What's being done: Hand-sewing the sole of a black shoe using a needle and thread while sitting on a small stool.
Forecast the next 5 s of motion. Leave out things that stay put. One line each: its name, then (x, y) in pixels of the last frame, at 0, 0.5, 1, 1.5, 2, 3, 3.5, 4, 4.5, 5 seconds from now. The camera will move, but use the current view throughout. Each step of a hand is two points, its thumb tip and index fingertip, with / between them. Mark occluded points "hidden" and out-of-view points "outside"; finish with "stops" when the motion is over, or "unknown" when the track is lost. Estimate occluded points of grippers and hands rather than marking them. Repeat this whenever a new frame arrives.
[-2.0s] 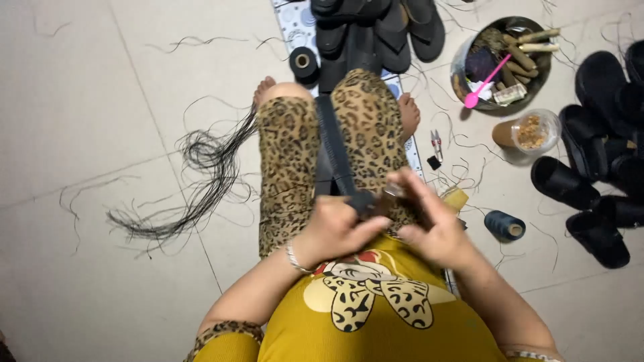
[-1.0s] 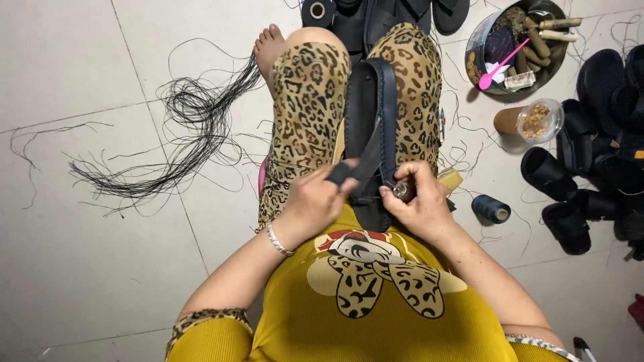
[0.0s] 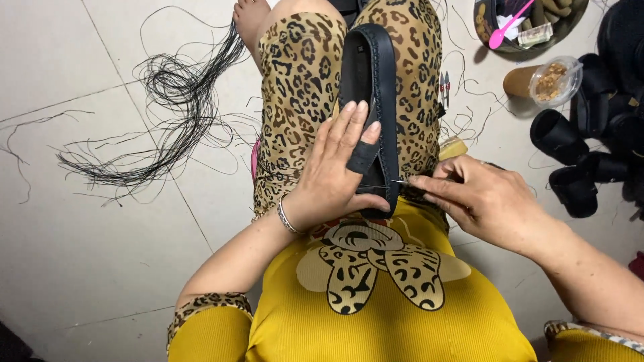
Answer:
wooden-handled sewing awl: (423, 185) (420, 183) (397, 178) (395, 167) (389, 168) (392, 182) (452, 170) (524, 155) (606, 149) (428, 154)
black sewing thread strand: (372, 186) (372, 186) (366, 184) (360, 182) (370, 174) (367, 171) (325, 165) (357, 176) hidden hidden
left hand: (393, 210)/(375, 125) (397, 203)/(375, 126) (388, 204)/(371, 120) (367, 184)/(349, 178) (378, 184)/(354, 195) (365, 168)/(358, 143) (288, 172)/(314, 156) (239, 102)/(223, 90) (361, 172)/(338, 170) (360, 182)/(360, 168)
right hand: (436, 198)/(411, 180) (439, 203)/(411, 177) (396, 176)/(400, 176) (401, 167)/(399, 165) (396, 172)/(392, 164) (378, 183)/(367, 173) (578, 82)/(572, 78) (551, 114)/(535, 151) outside/(631, 110) (410, 154)/(399, 134)

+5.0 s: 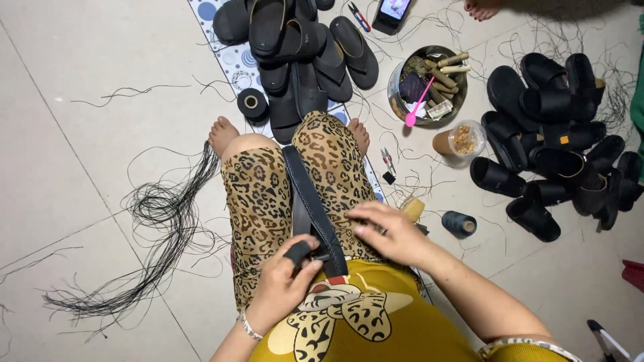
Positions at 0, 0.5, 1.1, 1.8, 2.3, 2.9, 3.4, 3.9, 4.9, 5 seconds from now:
wooden-handled sewing awl: (370, 225) (358, 237) (347, 252) (358, 243) stops
left hand: (319, 262)/(318, 250) (331, 272)/(305, 291) (282, 261)/(258, 280) (269, 278)/(248, 300) (268, 274)/(245, 295) (269, 275)/(244, 295) (269, 275)/(243, 295) (268, 276)/(241, 295) (326, 258)/(304, 252) (320, 249)/(304, 254)
right hand: (355, 229)/(345, 214) (348, 243)/(337, 228) (335, 244)/(326, 256) (337, 208)/(349, 226) stops

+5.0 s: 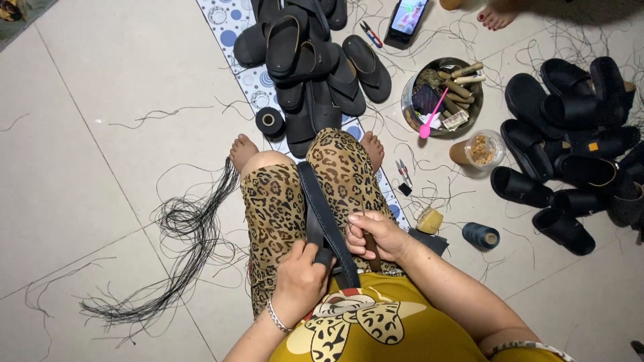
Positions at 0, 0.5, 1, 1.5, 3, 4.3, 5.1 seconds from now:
black flip-flop sandal: (324, 225) (322, 225) (325, 218) (325, 218) (311, 212) (323, 215) (323, 215)
wooden-handled sewing awl: (371, 249) (369, 247) (364, 239) (388, 232) (351, 254) (354, 260) (380, 251)
black sewing thread strand: hidden hidden (336, 233) (267, 274) hidden (346, 257) (226, 248)
left hand: (335, 258)/(320, 263) (338, 279)/(325, 289) (335, 261)/(330, 226) (163, 307)/(157, 312) (329, 281)/(333, 265) (283, 247)/(267, 226) (184, 236)/(200, 223)
right hand: (350, 218)/(360, 235) (348, 221)/(359, 238) (347, 225)/(352, 243) (392, 238)/(365, 217) (339, 254)/(345, 249) (353, 255)/(350, 272) (374, 258)/(365, 248)

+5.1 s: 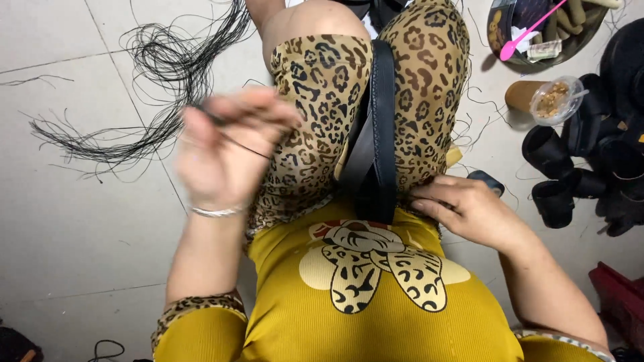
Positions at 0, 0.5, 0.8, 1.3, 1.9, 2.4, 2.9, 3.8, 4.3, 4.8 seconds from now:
wooden-handled sewing awl: (428, 201) (441, 185) (450, 175) (415, 191) (440, 180) (412, 181) (406, 177) (405, 176) (471, 180) (430, 205)
black sewing thread strand: (247, 147) (293, 170) (320, 182) (359, 202) (375, 178) hidden hidden (373, 176) (418, 182) (406, 204)
left hand: (194, 118)/(224, 108) (224, 103)/(197, 97) (370, 198)/(347, 181) (342, 214)/(344, 224) (369, 185)/(362, 190) (262, 131)/(239, 111) (386, 205)/(378, 132) (372, 182)/(348, 201) (383, 192)/(378, 162) (351, 164)/(347, 147)
right hand: (418, 206)/(409, 189) outside (440, 170)/(439, 147) (408, 189)/(404, 205) (388, 181)/(391, 166) (421, 196)/(395, 176) (420, 191)/(412, 175) (400, 176)/(397, 166) (452, 195)/(436, 149) (420, 211)/(406, 220)

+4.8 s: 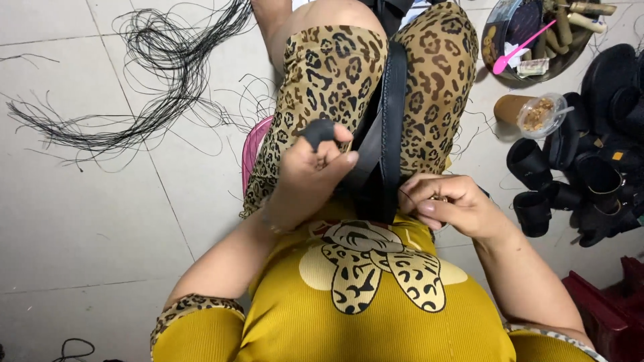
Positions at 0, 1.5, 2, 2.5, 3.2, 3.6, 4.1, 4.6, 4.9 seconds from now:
black flip-flop sandal: (382, 134) (382, 134) (378, 133) (378, 135) (378, 135) (378, 135) (378, 135) (378, 149) (417, 151)
wooden-handled sewing awl: (431, 201) (441, 171) hidden hidden (523, 214) (515, 159) (593, 125) (480, 195) (443, 218)
black sewing thread strand: (408, 199) (259, 147) (225, 237) (224, 162) (224, 66) (484, 138) (237, 170) hidden hidden
left hand: (355, 157)/(352, 139) (168, 105)/(171, 114) (152, 240)/(160, 235) (314, 213)/(284, 221) (182, 49)/(217, 42) (244, 59)/(269, 57) (71, 150)/(76, 156) (164, 143)/(154, 145) (138, 112)/(124, 102)
right hand: (420, 207)/(405, 215) (417, 169)/(413, 167) (373, 186)/(368, 178) unknown

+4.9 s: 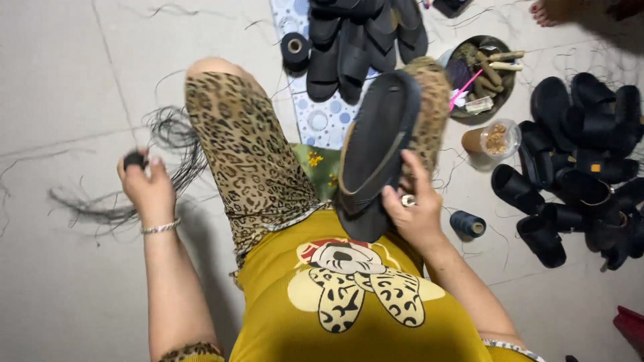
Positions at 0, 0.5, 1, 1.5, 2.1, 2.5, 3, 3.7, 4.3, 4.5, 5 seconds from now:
black flip-flop sandal: (374, 153) (339, 176) (335, 174) (339, 156) stops
wooden-handled sewing awl: (406, 198) (367, 219) (385, 194) (402, 171) (370, 198) (366, 189) (359, 184) (359, 187) (383, 204) (395, 193) (380, 199)
black sewing thread strand: hidden hidden hidden hidden hidden hidden hidden (336, 193) (353, 196) (361, 197) (375, 191)
left hand: (154, 162)/(144, 155) (335, 194)/(329, 180) (333, 187)/(313, 190) (329, 176)/(311, 181) (351, 218)/(335, 149) (354, 219)/(335, 152) (332, 210)/(326, 206) (335, 206)/(335, 198) (329, 184)/(328, 176) (325, 181)/(324, 171) (317, 175)/(311, 162)
right hand: (387, 189)/(406, 154) (348, 205)/(363, 173) (344, 198)/(347, 165) (393, 183)/(398, 140) (383, 212)/(355, 192) (374, 209)/(359, 191) (349, 189)/(361, 191) (363, 190)/(354, 181) (379, 173)/(381, 201) (377, 200)/(375, 192) (359, 200)/(360, 206)

